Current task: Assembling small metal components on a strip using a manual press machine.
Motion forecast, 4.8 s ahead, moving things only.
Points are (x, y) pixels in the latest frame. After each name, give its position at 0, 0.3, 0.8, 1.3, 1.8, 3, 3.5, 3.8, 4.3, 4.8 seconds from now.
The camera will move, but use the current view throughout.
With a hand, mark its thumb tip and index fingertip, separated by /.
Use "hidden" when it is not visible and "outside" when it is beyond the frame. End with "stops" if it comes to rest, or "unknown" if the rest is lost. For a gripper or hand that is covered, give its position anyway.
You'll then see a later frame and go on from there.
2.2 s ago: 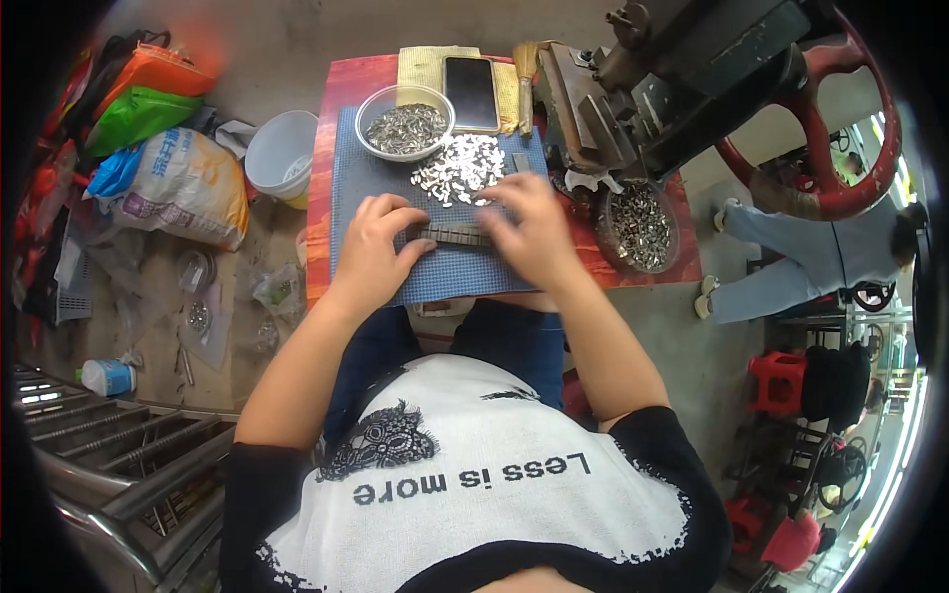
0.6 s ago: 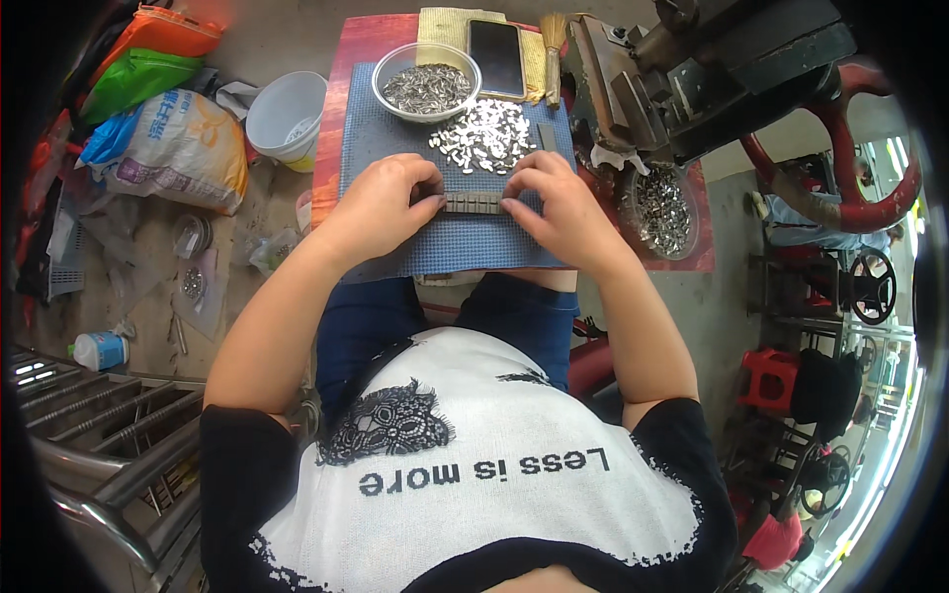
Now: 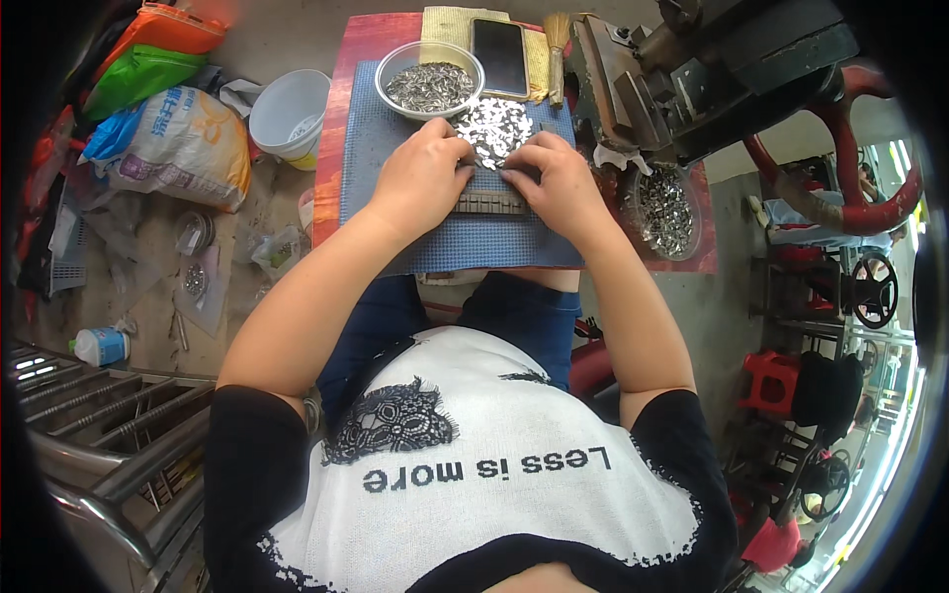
left hand: (467, 170)/(466, 160) (448, 164)/(447, 154) (447, 198)/(442, 184) (458, 168)/(455, 157) (463, 185)/(459, 175) (459, 164)/(456, 153) (451, 191)/(438, 174) (428, 216)/(418, 183) (416, 95)/(428, 77) (433, 89)/(435, 78)
right hand: (510, 174)/(513, 166) (502, 202)/(507, 191) (499, 166)/(504, 159) (488, 166)/(493, 156) (493, 191)/(491, 177) (485, 189)/(483, 176) (514, 180)/(512, 171) (519, 191)/(522, 184) (524, 196)/(527, 195) (448, 67)/(460, 73)

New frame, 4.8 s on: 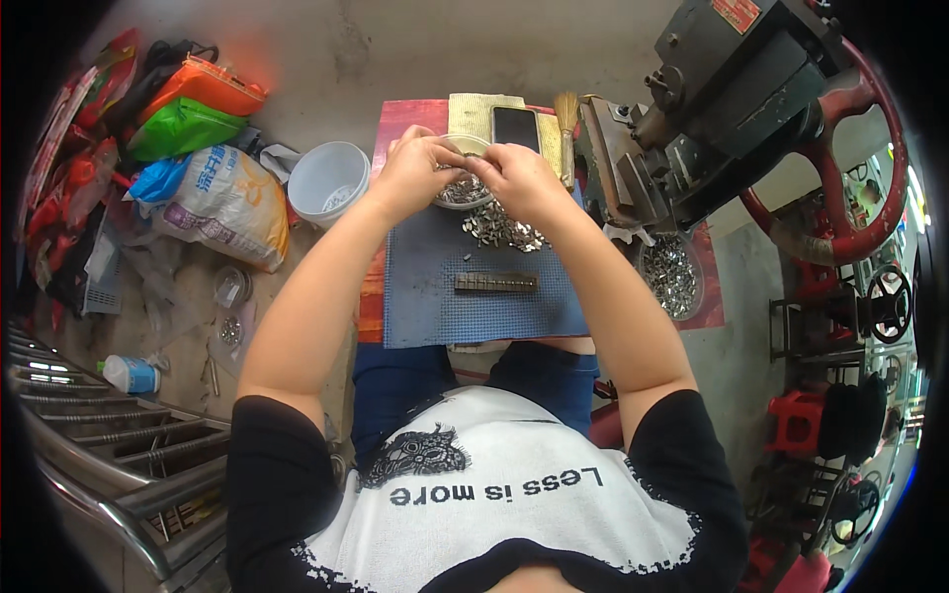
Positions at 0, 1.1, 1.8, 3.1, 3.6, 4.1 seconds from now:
dark slotted metal jig bar: (495, 283) (495, 283) (495, 283) (467, 277) (473, 280) (485, 279)
left hand: (462, 178)/(463, 166) (466, 157)/(462, 156) (468, 163)/(460, 153) (470, 287)/(454, 276) stops
right hand: (474, 159)/(484, 163) (459, 143)/(463, 148) (464, 142)/(471, 148) (473, 270)/(481, 261) (480, 270)/(487, 262) (503, 273)/(510, 262)

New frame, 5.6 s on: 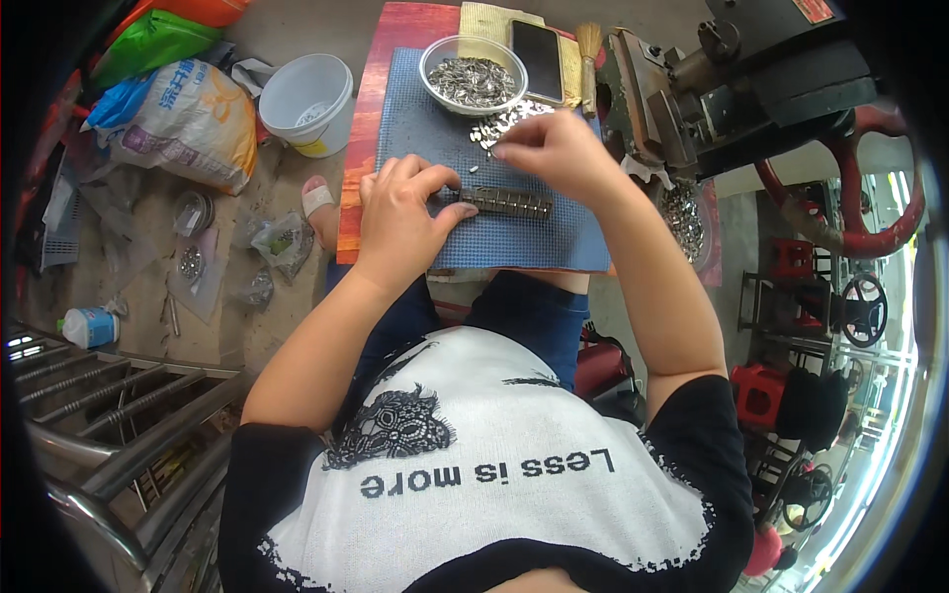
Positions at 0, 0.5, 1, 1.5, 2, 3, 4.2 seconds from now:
flat grey metal strip: hidden hidden (585, 152) (497, 194) (497, 203) (509, 204) (501, 211)
left hand: (470, 209)/(452, 190) (471, 209)/(455, 191) (466, 206)/(452, 189) (455, 191)/(450, 186) (466, 213)/(452, 194) (465, 207)/(449, 189) (462, 221)/(460, 199)
right hand: (494, 157)/(501, 146) (505, 128)/(508, 128) (585, 175)/(599, 174) (528, 211)/(526, 187) (523, 222)/(520, 194) (535, 199)/(535, 188) (532, 231)/(532, 208)

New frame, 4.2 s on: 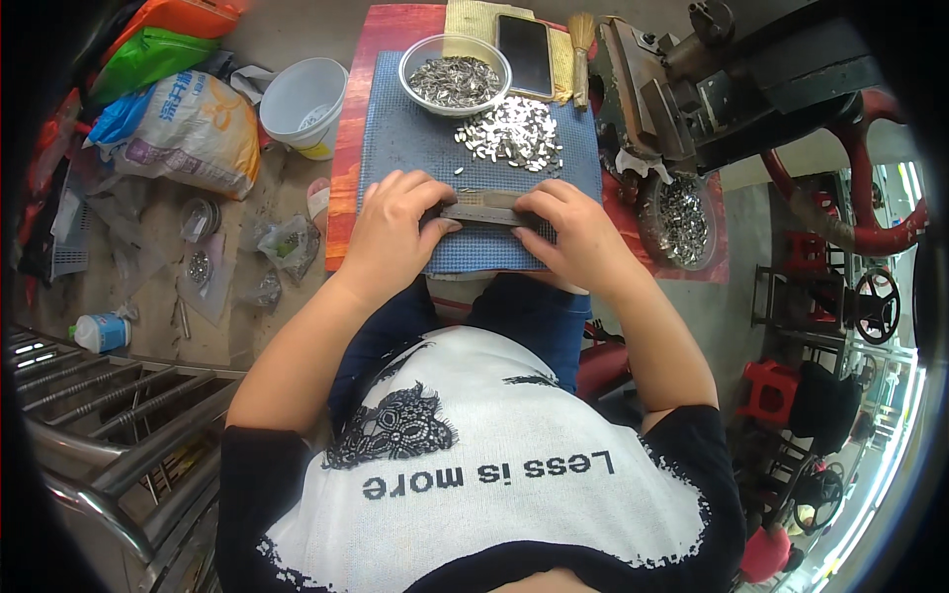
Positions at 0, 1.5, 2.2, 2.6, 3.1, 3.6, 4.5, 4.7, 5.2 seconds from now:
dark slotted metal jig bar: (483, 219) (485, 221) (488, 224) (490, 222) (664, 115) (661, 115) (660, 117) (655, 116) (648, 96)
flat grey metal strip: (483, 213) (483, 217) (485, 220) (486, 216) (668, 110) (667, 110) (667, 112) (662, 110) (653, 90)
red press handwheel: (845, 163) (845, 163) (845, 163) (845, 163) (845, 163) (845, 163) (862, 152) (854, 144) (856, 153)
left hand: (451, 223)/(448, 201) (465, 231)/(463, 211) (463, 234)/(462, 211) (468, 233)/(468, 210) (665, 174)/(641, 53) (673, 165)/(645, 61) (671, 170)/(640, 54) (667, 166)/(631, 47) (667, 128)/(633, 27)
right hand: (524, 232)/(522, 208) (517, 226)/(519, 213) (470, 136)/(476, 124) (503, 236)/(504, 207) (683, 125)/(694, 125) (689, 112)/(690, 120) (847, 210)/(869, 265) (839, 208)/(863, 242) (890, 210)/(897, 217)

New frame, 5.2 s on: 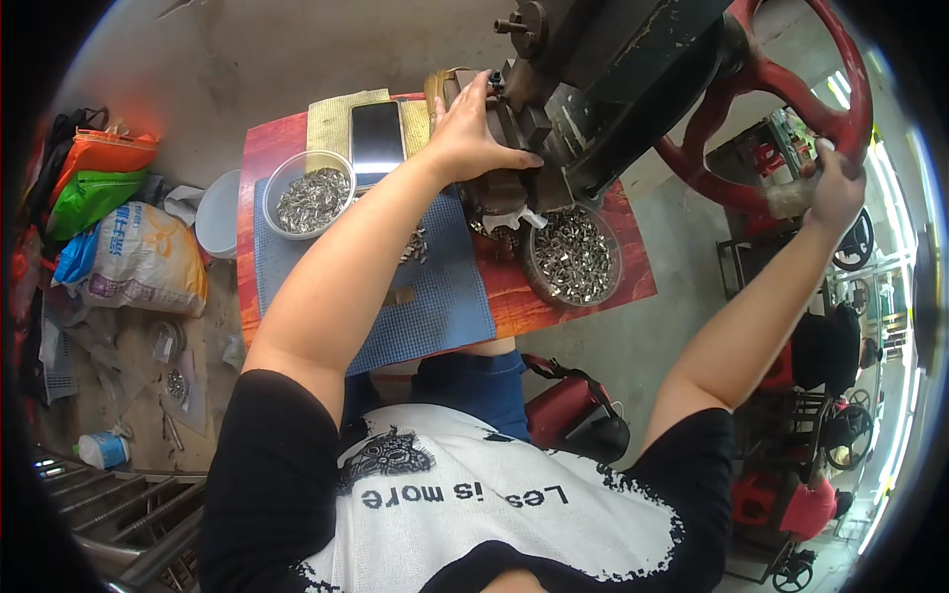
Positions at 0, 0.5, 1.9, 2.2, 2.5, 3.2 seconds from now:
dark slotted metal jig bar: (512, 136) (518, 156) hidden (589, 219) (451, 263) (391, 297)
flat grey metal strip: (509, 132) (516, 153) (539, 225) (445, 242) (448, 225) (448, 225)
left hand: (534, 165)/(479, 71) (543, 207)/(474, 100) (543, 271)/(528, 149) (452, 278)/(437, 205) (373, 217)/(362, 190) (334, 279)/(331, 270)
right hand: (817, 142)/(828, 144) (777, 165)/(794, 169) (603, 222)/(605, 222) (609, 211)/(583, 213) (445, 291)/(448, 253) (390, 256)/(394, 244)

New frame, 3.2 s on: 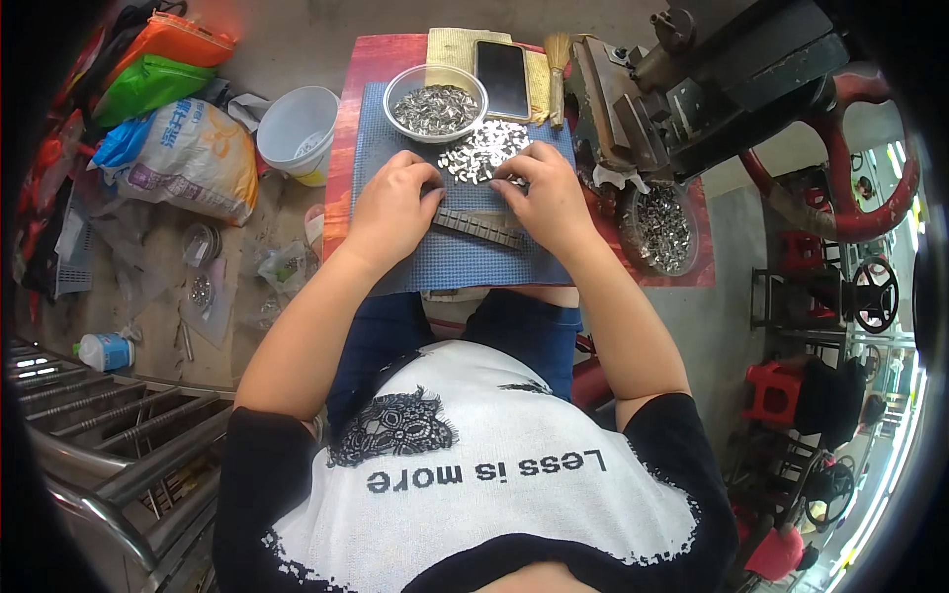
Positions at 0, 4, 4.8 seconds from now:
left hand: (438, 193)/(435, 184) (482, 216)/(479, 209) (494, 191)/(490, 182)

